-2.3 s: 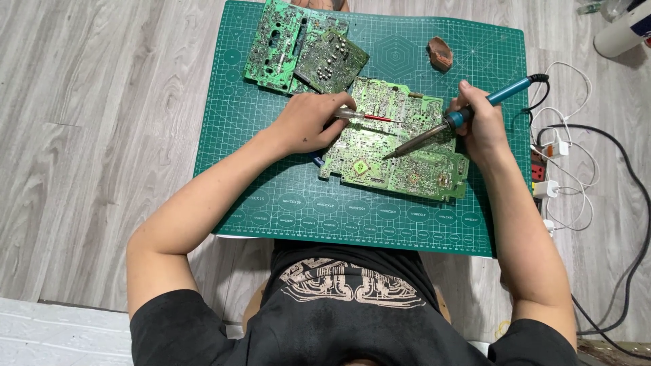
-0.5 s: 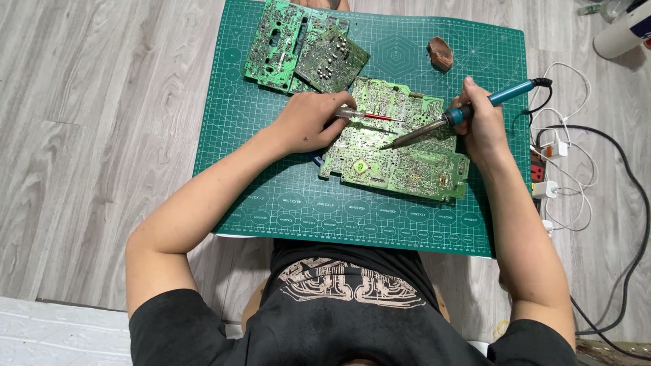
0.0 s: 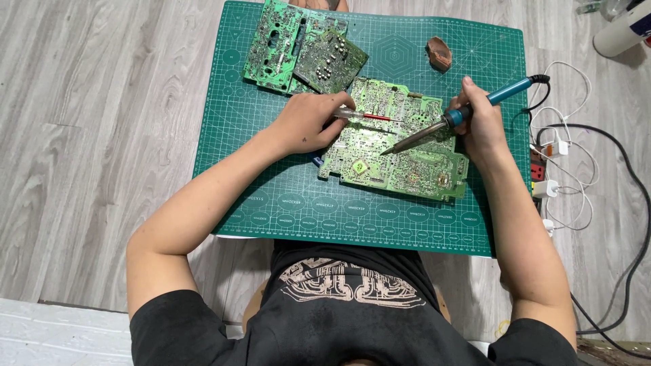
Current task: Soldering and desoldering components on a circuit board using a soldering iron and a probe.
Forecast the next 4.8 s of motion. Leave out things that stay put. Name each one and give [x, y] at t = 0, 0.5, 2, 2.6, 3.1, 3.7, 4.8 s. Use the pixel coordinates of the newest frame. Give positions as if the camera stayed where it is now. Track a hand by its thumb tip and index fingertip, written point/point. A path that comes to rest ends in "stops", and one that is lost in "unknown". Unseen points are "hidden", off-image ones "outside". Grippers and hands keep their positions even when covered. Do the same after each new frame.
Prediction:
right hand: [471, 76]/[462, 105] [470, 76]/[462, 105] [471, 76]/[462, 105] [469, 76]/[461, 105] [468, 76]/[460, 106] [467, 78]/[458, 106] [455, 85]/[457, 108]

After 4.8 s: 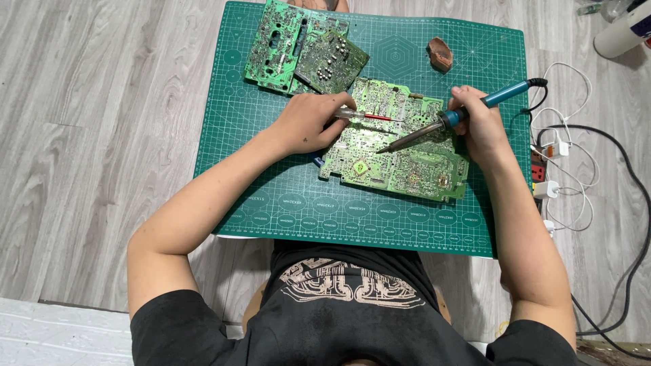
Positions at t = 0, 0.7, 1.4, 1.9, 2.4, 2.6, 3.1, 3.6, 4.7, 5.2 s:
right hand: [455, 86]/[457, 109] [455, 88]/[455, 109] [457, 85]/[457, 108] [457, 85]/[457, 107] [456, 85]/[456, 108] [456, 84]/[457, 106] [456, 84]/[457, 106] [460, 81]/[460, 105] [464, 80]/[462, 103] [471, 76]/[464, 101]

